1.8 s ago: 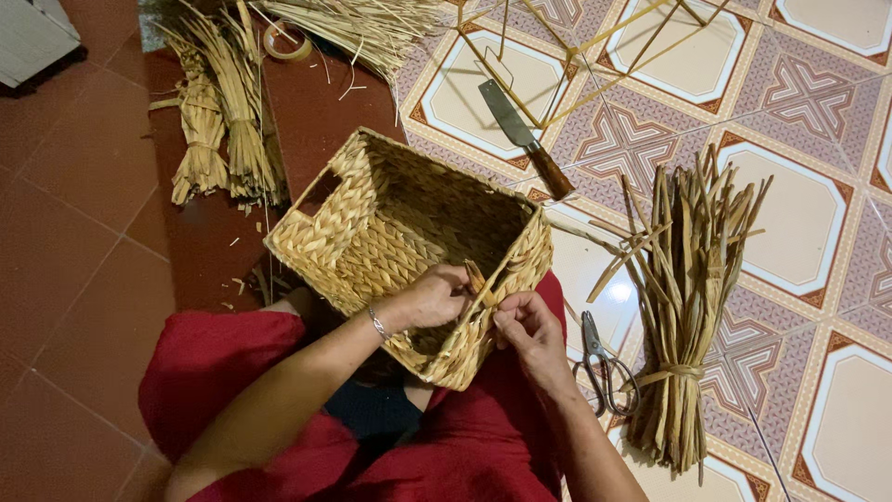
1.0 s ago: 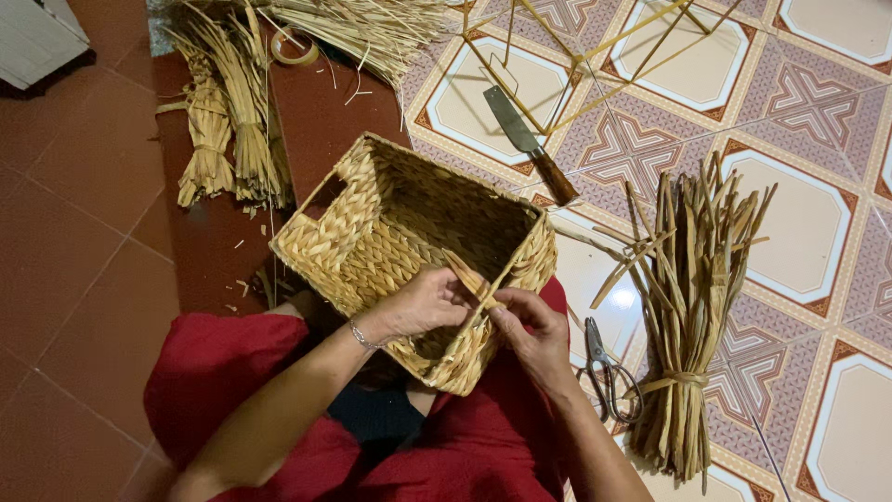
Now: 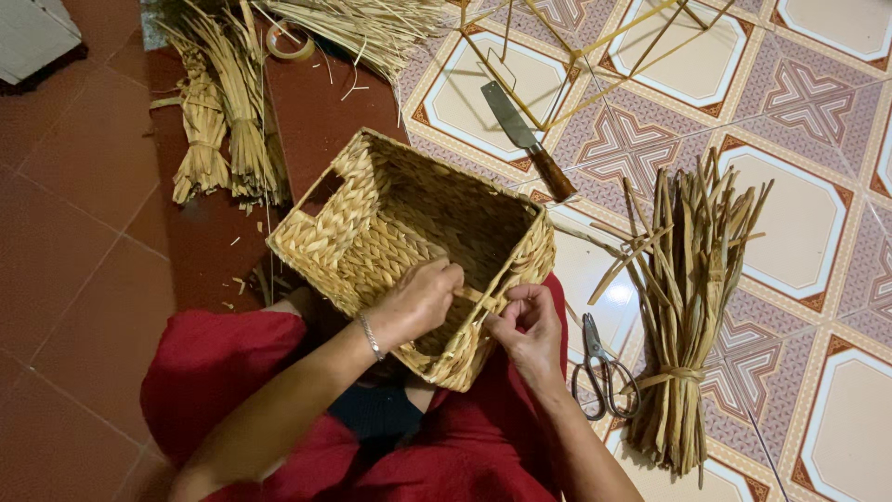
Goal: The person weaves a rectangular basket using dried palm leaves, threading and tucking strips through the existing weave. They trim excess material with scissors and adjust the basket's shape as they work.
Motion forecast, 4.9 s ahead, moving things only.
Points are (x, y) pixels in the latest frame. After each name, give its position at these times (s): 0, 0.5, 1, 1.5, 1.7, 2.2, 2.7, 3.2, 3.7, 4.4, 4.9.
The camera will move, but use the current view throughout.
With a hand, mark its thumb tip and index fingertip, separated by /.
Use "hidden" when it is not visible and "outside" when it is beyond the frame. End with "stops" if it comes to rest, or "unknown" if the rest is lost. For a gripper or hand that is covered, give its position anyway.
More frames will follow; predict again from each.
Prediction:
dried palm leaf strip: (472, 296) (475, 294) (478, 297) (488, 328) (491, 335) (489, 338) (482, 325) (477, 308) stops
left hand: (450, 290)/(453, 291) (472, 306)/(475, 289) (477, 306)/(483, 294) (466, 306)/(478, 290) (477, 325)/(478, 296) (482, 337)/(485, 312) (466, 332)/(477, 288) (462, 321)/(481, 295) (455, 299)/(471, 277) (448, 310)/(459, 307) (461, 318)/(467, 307)
right hand: (491, 318)/(510, 296) (490, 318)/(499, 312) (488, 324)/(494, 315) (507, 346)/(508, 350) (511, 364)/(508, 359) (505, 380)/(501, 373) (495, 331)/(494, 323) (482, 305)/(499, 300) (521, 316)/(521, 309) (482, 329)/(496, 330) (481, 326)/(495, 330)

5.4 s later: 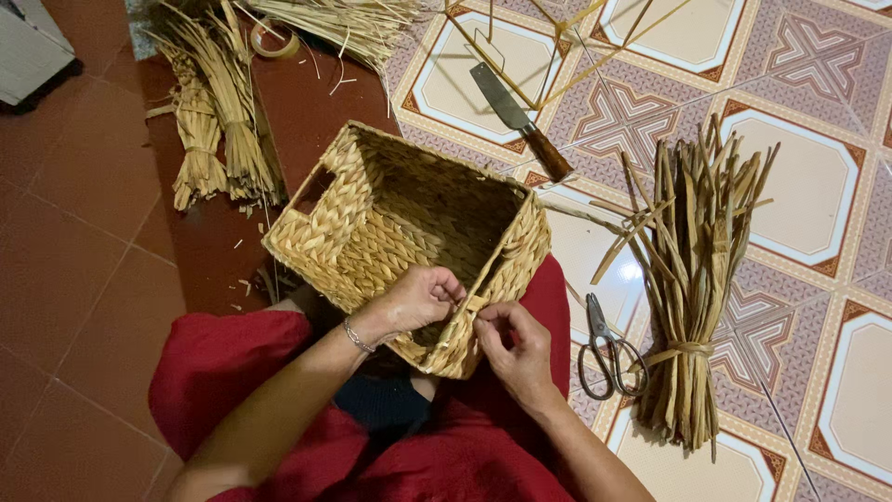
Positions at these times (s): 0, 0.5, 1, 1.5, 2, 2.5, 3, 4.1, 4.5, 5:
dried palm leaf strip: (474, 304) (475, 323) (475, 322) (475, 325) (473, 316) (472, 309) (469, 310) (468, 307) (472, 307) (470, 314)
left hand: (456, 312)/(462, 301) (456, 308)/(469, 294) (472, 329)/(470, 310) (469, 318)/(474, 300) (474, 330)/(469, 314) (462, 300)/(467, 306) (457, 300)/(457, 308) (460, 303)/(455, 304) (458, 300)/(461, 298) (456, 312)/(457, 309)
right hand: (480, 322)/(484, 318) (487, 330)/(489, 333) (482, 339)/(482, 346) (473, 349)/(481, 353) (490, 326)/(482, 313) (492, 317)/(481, 309) (480, 325)/(487, 310) (480, 316)/(493, 318) stops

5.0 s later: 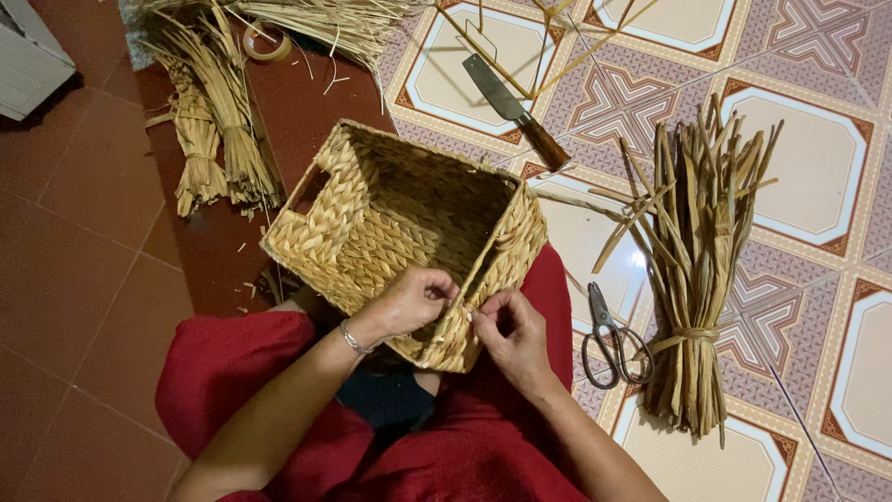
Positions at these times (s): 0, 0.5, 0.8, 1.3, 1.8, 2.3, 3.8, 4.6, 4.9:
woven rectangular basket: (406, 240) (406, 239) (406, 239) (406, 244) (403, 239) (407, 243) (404, 242) (405, 242) (405, 222)
left hand: (453, 309)/(455, 306) (445, 308)/(448, 315) (469, 335)/(449, 306) (468, 321)/(459, 322) (463, 320)/(457, 318) (474, 331)/(482, 284) (476, 275)/(470, 272) (440, 355)/(418, 348) (355, 282)/(339, 265)
right hand: (477, 313)/(485, 314) (468, 326)/(478, 322) (477, 323)/(484, 324) (469, 337)/(475, 336) (481, 338)/(472, 330) (491, 296)/(500, 294) (488, 300)/(499, 290) (525, 247)/(539, 209) (521, 234)/(531, 202)

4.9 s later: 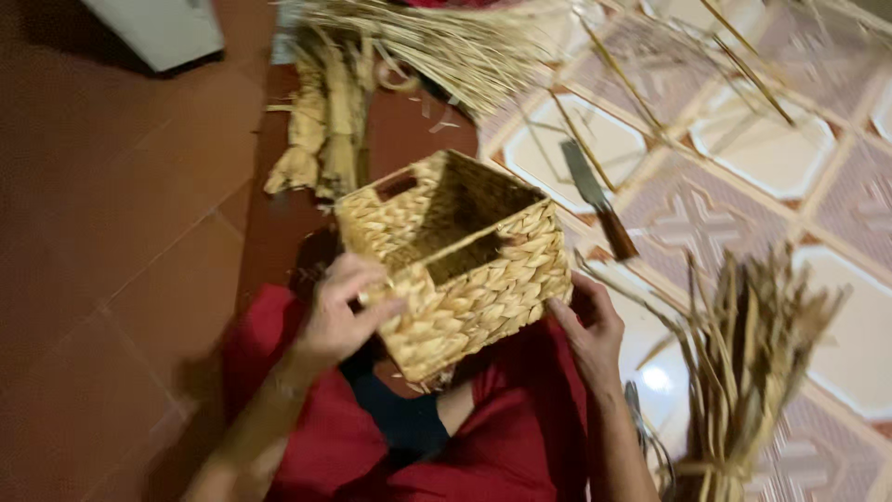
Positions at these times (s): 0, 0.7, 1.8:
woven rectangular basket: (454, 265) (411, 228) (393, 221)
left hand: (400, 308)/(389, 288) (314, 195)/(317, 190) (375, 216)/(377, 218)
right hand: (555, 302)/(569, 276) (494, 220)/(503, 194) (477, 241)/(501, 202)

